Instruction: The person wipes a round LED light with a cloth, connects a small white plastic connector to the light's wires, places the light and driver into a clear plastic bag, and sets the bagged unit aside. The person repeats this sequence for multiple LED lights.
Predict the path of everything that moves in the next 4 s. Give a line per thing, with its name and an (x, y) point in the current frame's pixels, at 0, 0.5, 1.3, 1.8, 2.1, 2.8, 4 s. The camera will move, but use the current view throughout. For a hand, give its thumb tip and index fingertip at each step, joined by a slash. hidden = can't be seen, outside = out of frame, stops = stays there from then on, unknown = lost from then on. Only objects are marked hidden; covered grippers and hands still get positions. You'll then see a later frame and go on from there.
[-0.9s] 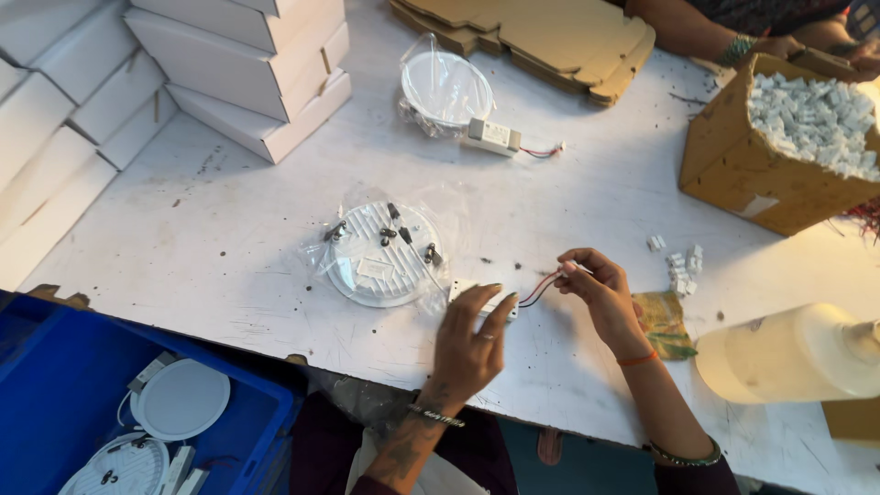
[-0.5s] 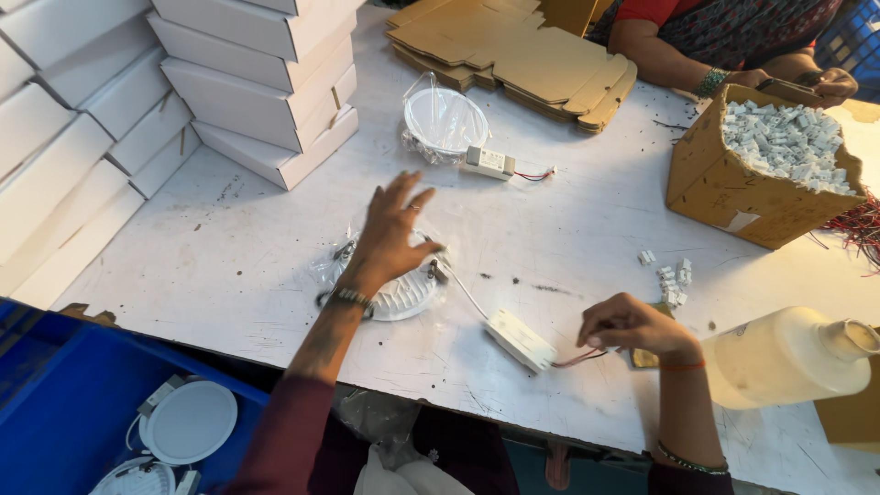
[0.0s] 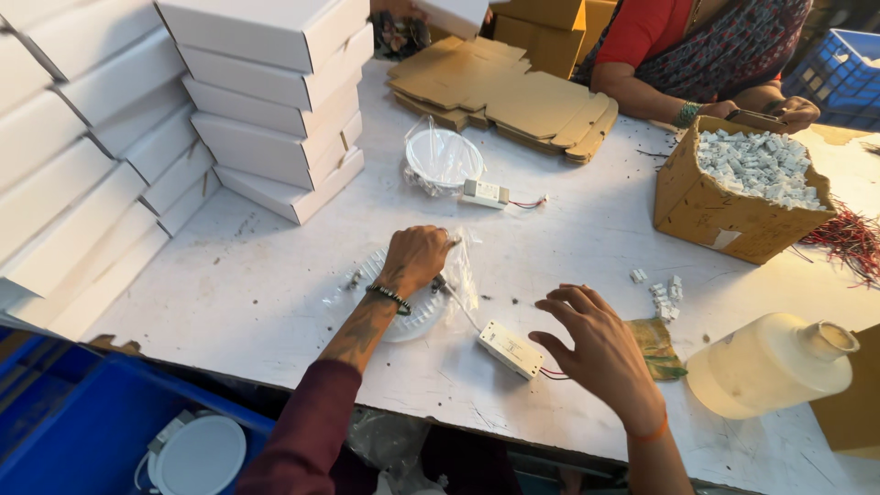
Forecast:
round white LED light in clear plastic bag: (401, 296) (439, 332) (446, 408) outside outside outside outside
white LED driver with wires: (509, 349) hidden hidden (505, 444) (514, 483) hidden hidden
left hand: (473, 224)/(458, 229) (435, 257)/(431, 259) (480, 391)/(460, 339) outside outside outside outside
right hand: (525, 334)/(537, 299) (496, 244)/(492, 250) (506, 372)/(513, 344) outside outside outside outside

